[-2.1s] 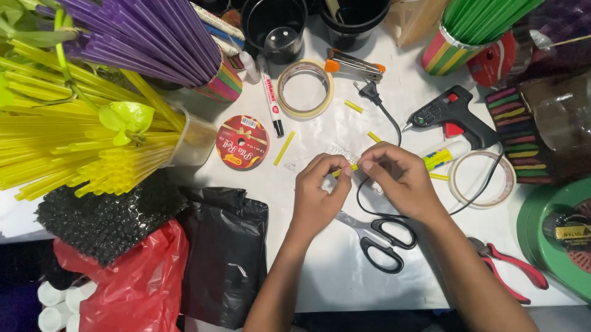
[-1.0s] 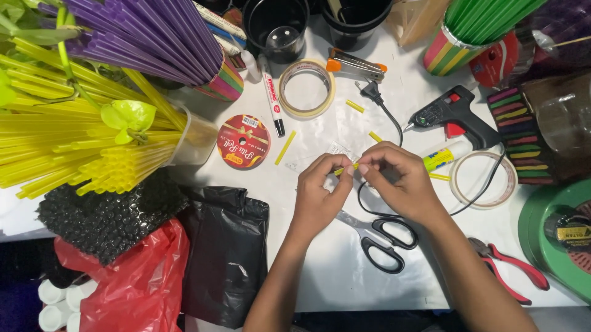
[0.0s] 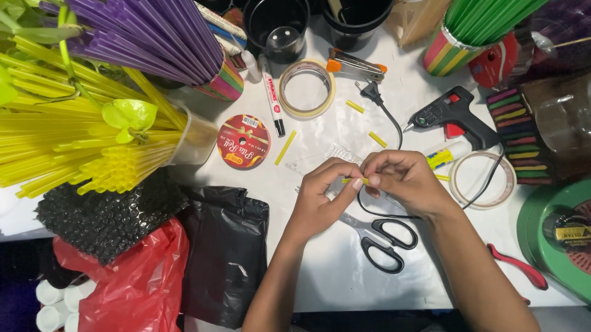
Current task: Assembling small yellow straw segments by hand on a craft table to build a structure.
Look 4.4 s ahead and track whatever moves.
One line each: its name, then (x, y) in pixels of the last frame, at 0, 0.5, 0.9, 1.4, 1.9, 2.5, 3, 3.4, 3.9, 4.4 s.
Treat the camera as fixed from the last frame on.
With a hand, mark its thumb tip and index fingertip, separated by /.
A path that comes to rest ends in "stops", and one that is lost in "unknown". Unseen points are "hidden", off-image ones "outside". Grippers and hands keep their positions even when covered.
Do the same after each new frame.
short yellow straw segment: (356, 181) (358, 168) (365, 172) (361, 174) (361, 173) (357, 171) (363, 174) (363, 175) (354, 173) (358, 168)
left hand: (358, 179)/(364, 180) (355, 170)/(360, 166) (362, 178)/(366, 167) (359, 179)/(362, 171) (361, 177)/(361, 169) (364, 177)/(361, 164) (360, 176)/(360, 171) (357, 177)/(360, 172) (353, 171)/(357, 168) (356, 170)/(358, 166)
right hand: (366, 180)/(364, 177) (359, 169)/(360, 163) (365, 167)/(369, 164) (364, 171)/(364, 167) (366, 170)/(365, 168) (368, 165)/(367, 167) (365, 172)/(366, 172) (364, 174)/(368, 173) (362, 173)/(361, 172) (365, 166)/(365, 166)

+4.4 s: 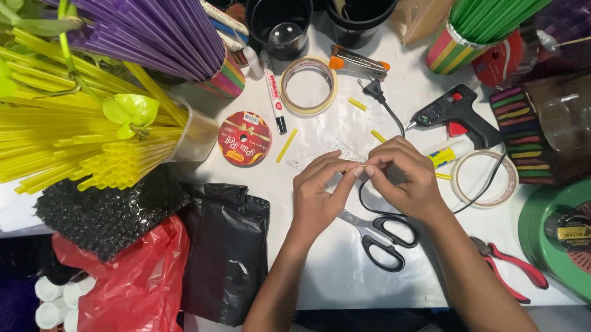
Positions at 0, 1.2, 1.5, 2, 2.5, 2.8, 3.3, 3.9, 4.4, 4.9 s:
short yellow straw segment: (360, 166) (355, 172) (358, 170) (355, 169) (356, 167) (359, 168) (356, 168) (358, 164) (356, 163) (341, 164)
left hand: (359, 168)/(360, 163) (356, 171)/(363, 167) (360, 174)/(364, 166) (357, 172)/(361, 166) (353, 167)/(358, 162) (356, 170)/(362, 166) (361, 173)/(363, 163) (356, 167)/(358, 162) (353, 165)/(354, 161) (343, 162)/(348, 165)
right hand: (367, 164)/(367, 164) (365, 167)/(366, 168) (366, 165)/(365, 169) (364, 164)/(367, 166) (362, 165)/(363, 164) (362, 165)/(365, 165) (367, 159)/(365, 164) (365, 161)/(360, 162) (372, 155)/(364, 158) (405, 131)/(402, 129)

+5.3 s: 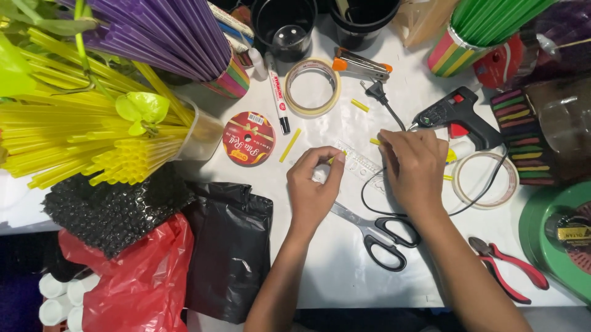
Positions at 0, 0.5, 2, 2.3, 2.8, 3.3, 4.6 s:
short yellow straw segment: (336, 158) (349, 151) (364, 152) (364, 152) (363, 156) (357, 160) (351, 160)
short yellow straw segment: (377, 142) (363, 153) (368, 153) (367, 154) (369, 153) (363, 157) (383, 143)
left hand: (340, 156)/(340, 155) (347, 154)/(348, 144) (362, 166)/(362, 154) (362, 165)/(362, 153) (362, 169)/(356, 157) (360, 172)/(352, 152) (343, 165)/(342, 157)
right hand: (386, 144)/(381, 134) (363, 163)/(364, 141) (368, 160)/(371, 141) (366, 160)/(371, 140) (367, 162)/(370, 145) (365, 164)/(365, 153) (379, 152)/(384, 131)

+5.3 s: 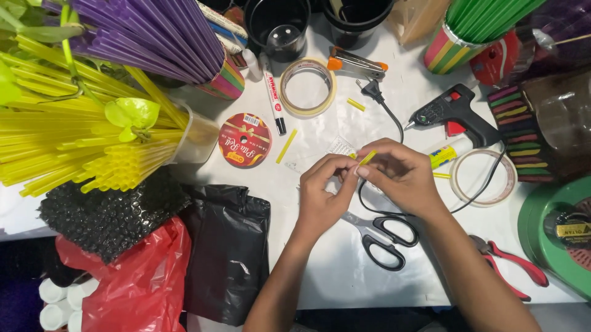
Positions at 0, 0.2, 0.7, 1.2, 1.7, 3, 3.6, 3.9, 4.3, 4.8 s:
left hand: (356, 167)/(359, 167) (356, 167)/(361, 168) (354, 167)/(358, 169) (357, 171)/(358, 174) (355, 167)/(364, 170) (362, 175)/(368, 176) (352, 164)/(360, 164) (359, 170)/(361, 175) (367, 176)/(369, 183) (360, 170)/(365, 179)
right hand: (359, 169)/(358, 151) (359, 170)/(361, 160) (360, 161)/(364, 157) (372, 155)/(365, 157) (366, 163)/(360, 152) (378, 154)/(369, 167) (357, 163)/(358, 162) (362, 158)/(360, 167) (373, 149)/(369, 174) (364, 160)/(362, 167)

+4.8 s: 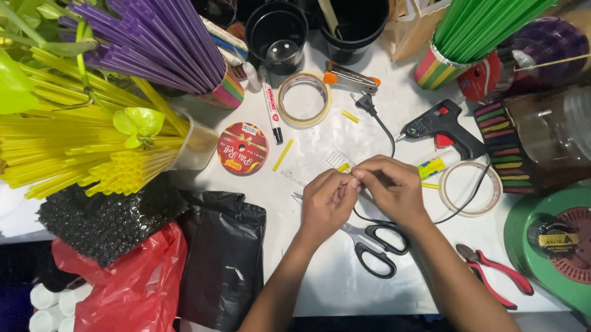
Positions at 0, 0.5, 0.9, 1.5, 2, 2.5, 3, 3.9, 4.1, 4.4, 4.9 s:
short yellow straw segment: (357, 175) (362, 175) (355, 175) (387, 194) (362, 173) (350, 173) (357, 165) (356, 173) (368, 160) (359, 164) (352, 172)
left hand: (353, 179)/(358, 187) (358, 181)/(363, 190) (351, 176)/(357, 184) (375, 201)/(377, 211) (353, 178)/(357, 185) (344, 174)/(346, 184) (348, 173)/(352, 174) (347, 177)/(348, 184) (325, 166)/(325, 166) (339, 170)/(337, 163) (341, 169)/(337, 160)
right hand: (357, 169)/(354, 176) (369, 161)/(358, 179) (355, 171)/(353, 175) (443, 125)/(438, 133) (356, 177)/(357, 173) (352, 163)/(352, 166) (383, 155)/(361, 152) (362, 167)/(359, 167) (377, 153)/(375, 156) (367, 158)/(367, 156) (361, 169)/(359, 162)

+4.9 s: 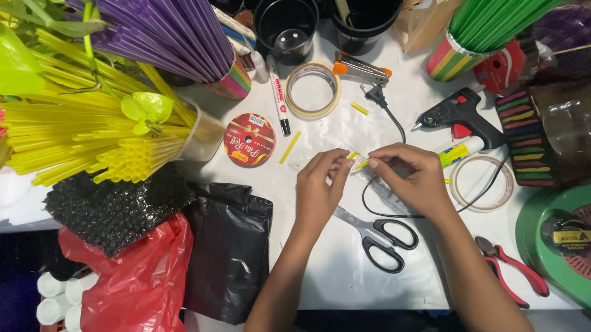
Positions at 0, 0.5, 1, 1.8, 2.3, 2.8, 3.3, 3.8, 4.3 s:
short yellow straw segment: (352, 157) (362, 160) (362, 163) (366, 160) (367, 163) (364, 173) (365, 177) stops
short yellow straw segment: (362, 165) (366, 163) (367, 165) (372, 161) (372, 164) (368, 176) (369, 180) stops
left hand: (351, 162)/(347, 153) (358, 169)/(361, 157) (361, 176)/(358, 159) (367, 172)/(359, 158) (366, 175)/(357, 156) (356, 187)/(353, 162) (355, 191)/(356, 164) stops
right hand: (372, 162)/(370, 155) (373, 160)/(371, 152) (371, 160)/(371, 154) (377, 155)/(376, 146) (377, 158)/(377, 149) (377, 173)/(370, 164) (377, 176)/(370, 175) (376, 177)/(374, 178) (371, 174)/(372, 179)

